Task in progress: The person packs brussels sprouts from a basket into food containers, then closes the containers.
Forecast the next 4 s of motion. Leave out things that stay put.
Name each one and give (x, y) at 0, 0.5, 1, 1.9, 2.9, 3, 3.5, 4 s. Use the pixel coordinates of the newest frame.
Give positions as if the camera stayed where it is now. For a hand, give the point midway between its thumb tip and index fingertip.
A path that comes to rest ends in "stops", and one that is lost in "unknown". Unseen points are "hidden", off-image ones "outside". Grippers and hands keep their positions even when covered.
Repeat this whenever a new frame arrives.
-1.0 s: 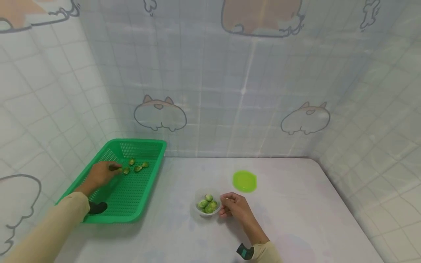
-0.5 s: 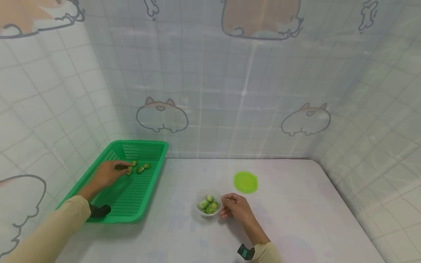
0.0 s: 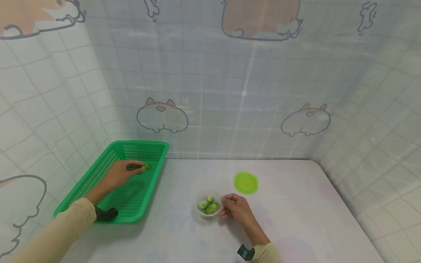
green brussels sprout: (143, 168) (159, 170) (169, 174) (201, 189) (215, 203) stops
left hand: (137, 169) (153, 171) (163, 175) (196, 191) (212, 206) (212, 206) (213, 209) (213, 209)

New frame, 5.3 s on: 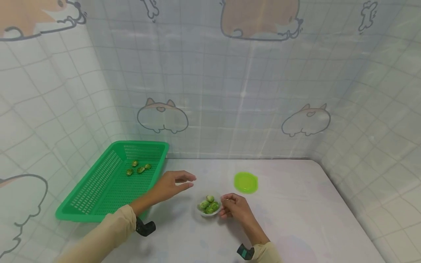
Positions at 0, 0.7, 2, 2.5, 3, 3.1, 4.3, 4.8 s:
dark green brussels sprout: (130, 172) (130, 172) (130, 172) (130, 172) (131, 169) (130, 169) (135, 167) (146, 166)
left hand: (188, 184) (153, 167) (127, 167) (124, 170) (123, 172) (123, 172) (129, 168) (139, 169)

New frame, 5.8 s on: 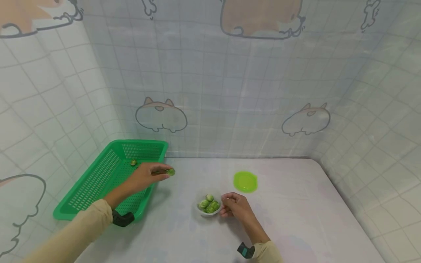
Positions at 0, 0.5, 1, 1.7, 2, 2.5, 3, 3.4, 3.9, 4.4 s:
dark green brussels sprout: (171, 172) (181, 176) (195, 185) (213, 195) stops
left hand: (163, 174) (174, 178) (189, 187) (208, 198) (210, 200) (211, 201) (210, 200) (206, 196) (199, 184) (180, 172)

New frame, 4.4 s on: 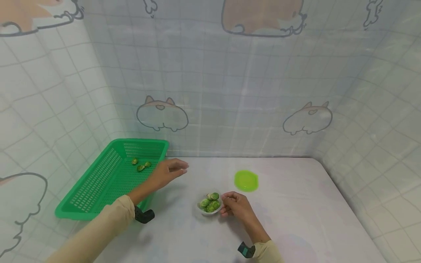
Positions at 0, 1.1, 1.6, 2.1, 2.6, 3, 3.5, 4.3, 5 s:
small pale brussels sprout: (141, 168) (141, 168) (141, 168) (141, 168) (142, 166) (143, 166) (148, 162) (152, 161) (165, 164)
left hand: (180, 171) (148, 161) (139, 162) (135, 164) (135, 166) (136, 167) (141, 163) (145, 163) (158, 165)

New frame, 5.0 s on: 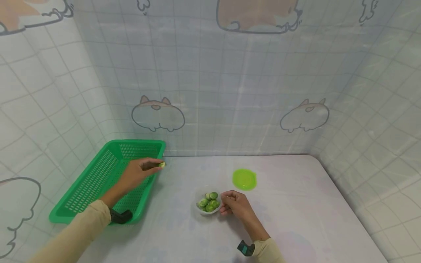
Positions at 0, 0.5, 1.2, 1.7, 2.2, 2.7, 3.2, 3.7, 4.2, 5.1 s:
small pale brussels sprout: (162, 165) (176, 173) (199, 192) (204, 201) (203, 205) stops
left hand: (155, 167) (168, 176) (192, 196) (199, 205) (198, 209) (198, 207) (194, 199) (173, 179) (146, 162) (128, 156)

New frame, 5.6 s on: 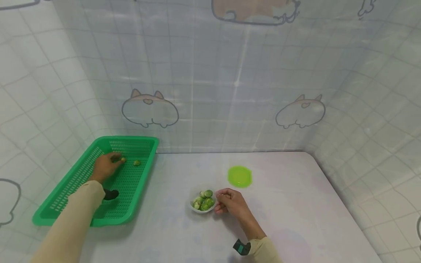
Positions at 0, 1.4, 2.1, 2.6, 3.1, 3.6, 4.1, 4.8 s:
small round brussels sprout: (123, 160) (127, 157) (139, 160) (157, 169) (185, 182) (201, 192) (207, 198) (205, 199)
left hand: (115, 159) (120, 158) (131, 161) (150, 170) (179, 183) (194, 194) (202, 201) (200, 201)

